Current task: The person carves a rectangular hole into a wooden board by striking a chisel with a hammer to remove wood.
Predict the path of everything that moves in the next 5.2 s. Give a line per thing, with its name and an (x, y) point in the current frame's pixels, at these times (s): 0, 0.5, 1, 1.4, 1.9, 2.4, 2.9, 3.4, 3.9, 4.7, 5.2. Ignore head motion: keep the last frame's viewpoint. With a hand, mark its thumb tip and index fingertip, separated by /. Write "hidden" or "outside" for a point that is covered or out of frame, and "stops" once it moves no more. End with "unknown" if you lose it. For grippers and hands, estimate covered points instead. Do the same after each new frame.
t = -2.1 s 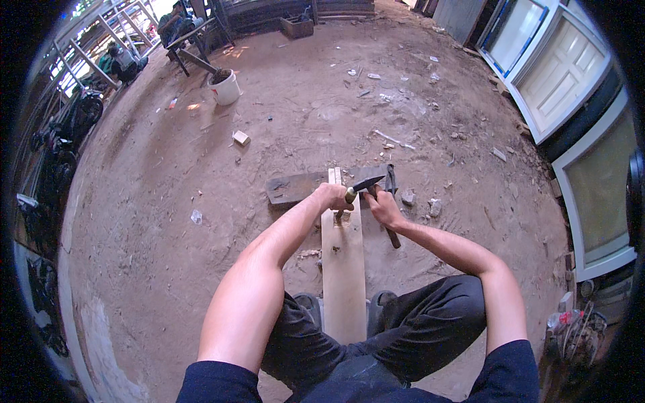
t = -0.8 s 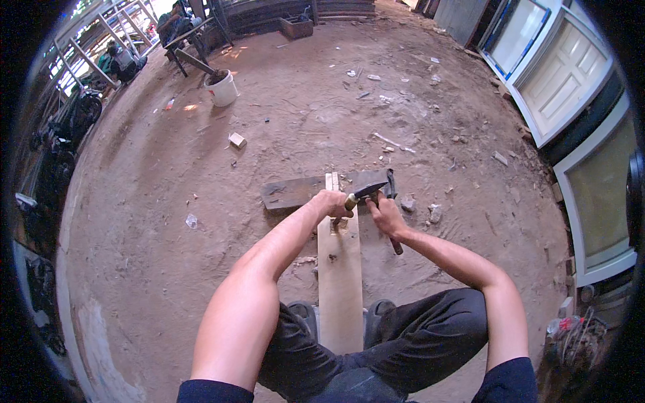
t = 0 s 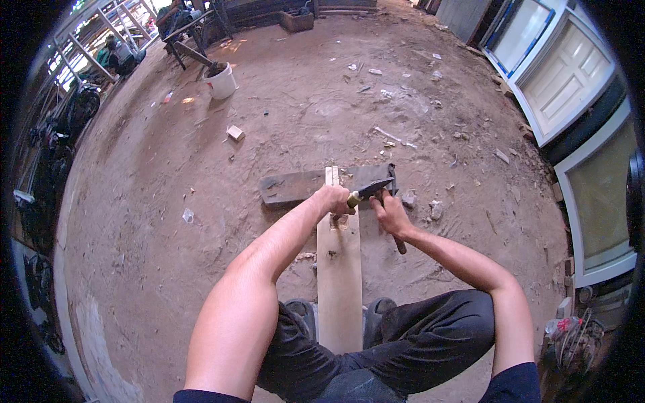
right hand: (372, 198)/(376, 194) (370, 198)/(374, 196) (366, 197)/(372, 196) (367, 197)/(372, 196) (367, 196)/(371, 195) (368, 196)/(372, 195) (366, 194)/(370, 191) (361, 193)/(363, 186) (354, 194)/(366, 203) (351, 187)/(360, 198) (352, 186)/(360, 196)

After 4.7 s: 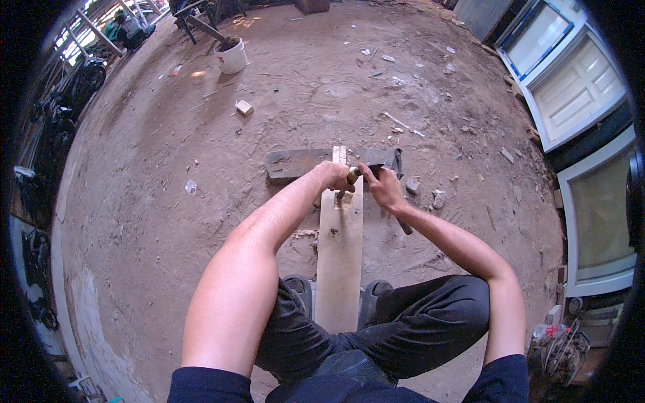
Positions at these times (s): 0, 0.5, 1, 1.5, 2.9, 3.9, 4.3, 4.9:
left hand: (354, 193)/(343, 189) (354, 193)/(344, 188) (354, 195)/(344, 188) (352, 193)/(346, 185) (356, 192)/(345, 186) (354, 196)/(345, 189) (340, 156)/(339, 148) unknown

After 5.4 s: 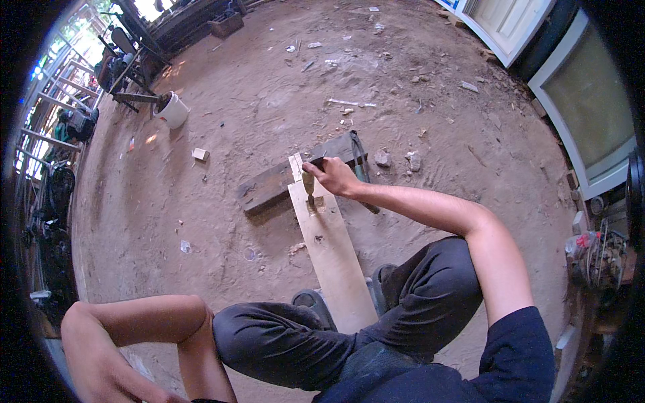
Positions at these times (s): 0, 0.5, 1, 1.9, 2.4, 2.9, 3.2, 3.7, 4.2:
hammer with dark wooden handle: (340, 179) (332, 180) (334, 190) (336, 194) (339, 172) (343, 178) (339, 174) (337, 173) (335, 165)
right hand: (304, 166)/(320, 175) (312, 167)/(323, 173) (301, 177)/(312, 183) (301, 183)/(315, 185) (302, 162)/(311, 165) (308, 163)/(315, 171) (304, 159)/(311, 165) (304, 167)/(314, 166) (303, 147)/(309, 153)

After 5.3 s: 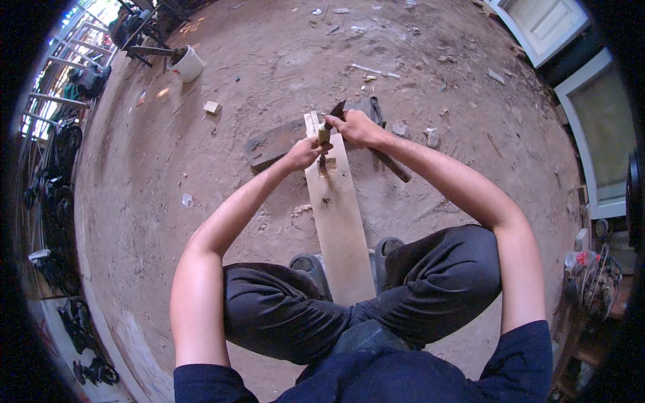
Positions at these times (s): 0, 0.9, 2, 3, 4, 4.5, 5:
right hand: (325, 119)/(340, 128) (320, 121)/(328, 129) (319, 127)/(327, 135) (320, 129)/(330, 131) stops

